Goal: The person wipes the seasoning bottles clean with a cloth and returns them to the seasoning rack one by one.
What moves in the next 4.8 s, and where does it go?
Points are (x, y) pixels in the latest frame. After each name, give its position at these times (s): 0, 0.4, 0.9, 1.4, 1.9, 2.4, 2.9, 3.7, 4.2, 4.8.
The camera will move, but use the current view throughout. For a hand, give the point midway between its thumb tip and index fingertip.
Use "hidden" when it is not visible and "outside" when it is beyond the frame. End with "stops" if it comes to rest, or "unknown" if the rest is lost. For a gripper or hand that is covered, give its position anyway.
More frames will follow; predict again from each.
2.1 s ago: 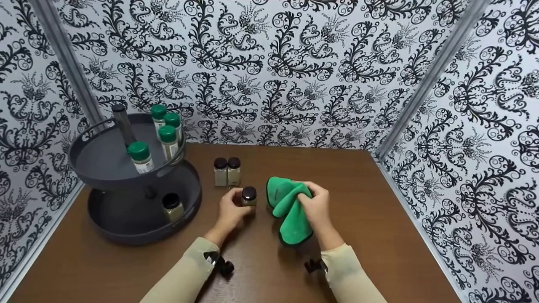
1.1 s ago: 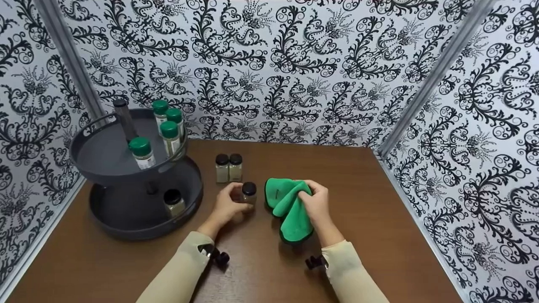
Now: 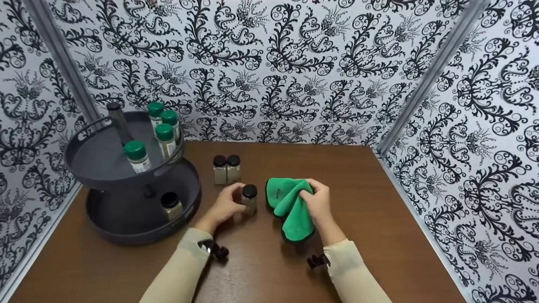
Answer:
black-capped glass seasoning bottle: (249, 198) (250, 194) (268, 190) stops
green cleaning cloth: (291, 206) (288, 209) (284, 221) (281, 211) (283, 213) (280, 214) (282, 213) (278, 218) (279, 214) (278, 212)
left hand: (250, 202) (251, 200) (271, 197) (271, 196) (272, 198) (270, 196) stops
right hand: (300, 189) (296, 191) (282, 196) (282, 196) (285, 195) (283, 195) stops

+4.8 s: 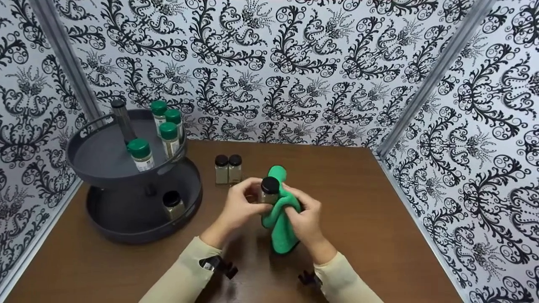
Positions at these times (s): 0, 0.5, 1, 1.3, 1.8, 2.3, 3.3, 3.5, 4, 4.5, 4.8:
black-capped glass seasoning bottle: (269, 191) (263, 188) (265, 189) (266, 189) (257, 185) (250, 193) (253, 198) (252, 200) (250, 198) stops
green cleaning cloth: (280, 213) (276, 218) (273, 223) (275, 218) (285, 202) (303, 195) (299, 198) (300, 198) (299, 199) (291, 205) (287, 208)
left hand: (270, 197) (267, 194) (269, 195) (268, 193) (259, 192) (252, 200) (254, 200) (253, 202) (253, 203) (248, 207) (252, 204)
right hand: (282, 196) (279, 199) (277, 199) (278, 199) (299, 186) (318, 178) (313, 180) (313, 180) (312, 180) (301, 186) (294, 189)

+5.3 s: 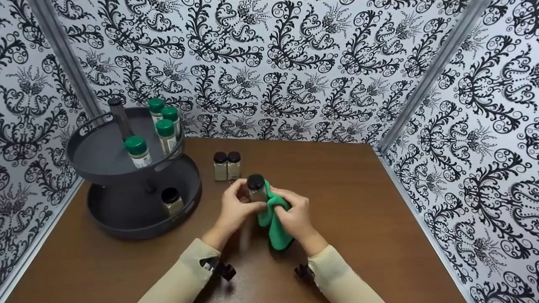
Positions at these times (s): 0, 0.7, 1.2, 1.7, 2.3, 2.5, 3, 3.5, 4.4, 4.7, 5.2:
black-capped glass seasoning bottle: (257, 189) (256, 185) (261, 188) (262, 190) (259, 189) (250, 182) (250, 182) (252, 185) (246, 182) (261, 193) (243, 181)
green cleaning cloth: (275, 218) (269, 220) (274, 213) (275, 213) (272, 214) (266, 221) (265, 220) (262, 216) (264, 222) (274, 215) (265, 220)
left hand: (262, 196) (260, 191) (264, 196) (264, 197) (263, 196) (256, 190) (256, 190) (256, 193) (254, 193) (266, 201) (248, 182)

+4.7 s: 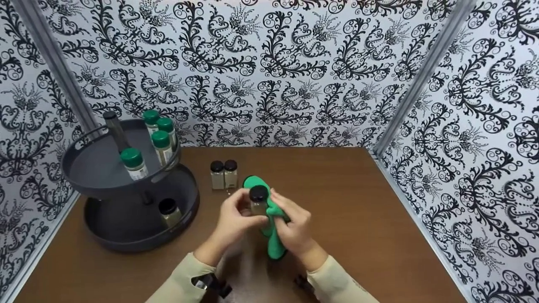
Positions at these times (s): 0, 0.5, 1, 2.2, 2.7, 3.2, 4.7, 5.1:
black-capped glass seasoning bottle: (259, 200) (240, 189) (240, 195) (243, 191) (255, 199) (251, 194) stops
green cleaning cloth: (272, 222) (263, 227) (258, 215) (260, 229) (268, 230) (254, 244) (266, 238) (267, 240)
left hand: (263, 209) (245, 190) (244, 192) (253, 195) (260, 201) (259, 197) stops
right hand: (272, 206) (268, 204) (264, 223) (267, 207) (269, 206) (260, 217) (269, 208) (270, 208)

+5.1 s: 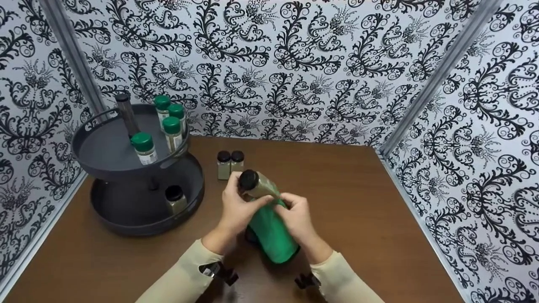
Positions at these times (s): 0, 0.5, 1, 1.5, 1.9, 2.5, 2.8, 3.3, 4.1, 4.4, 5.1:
green cleaning cloth: (272, 232) (275, 230) (281, 220) (274, 210) (279, 192) (282, 190) (278, 198) (278, 199) (270, 210) (283, 190) (274, 203)

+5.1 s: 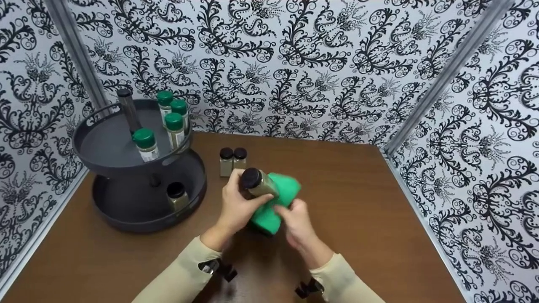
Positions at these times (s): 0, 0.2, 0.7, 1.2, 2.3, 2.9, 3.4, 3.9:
black-capped glass seasoning bottle: (259, 184) (258, 184) (259, 185) (261, 186) (228, 197) (196, 196) (173, 193) (153, 198)
left hand: (265, 188) (266, 188) (267, 189) (268, 190) (232, 199) (200, 197) (174, 196) (154, 199)

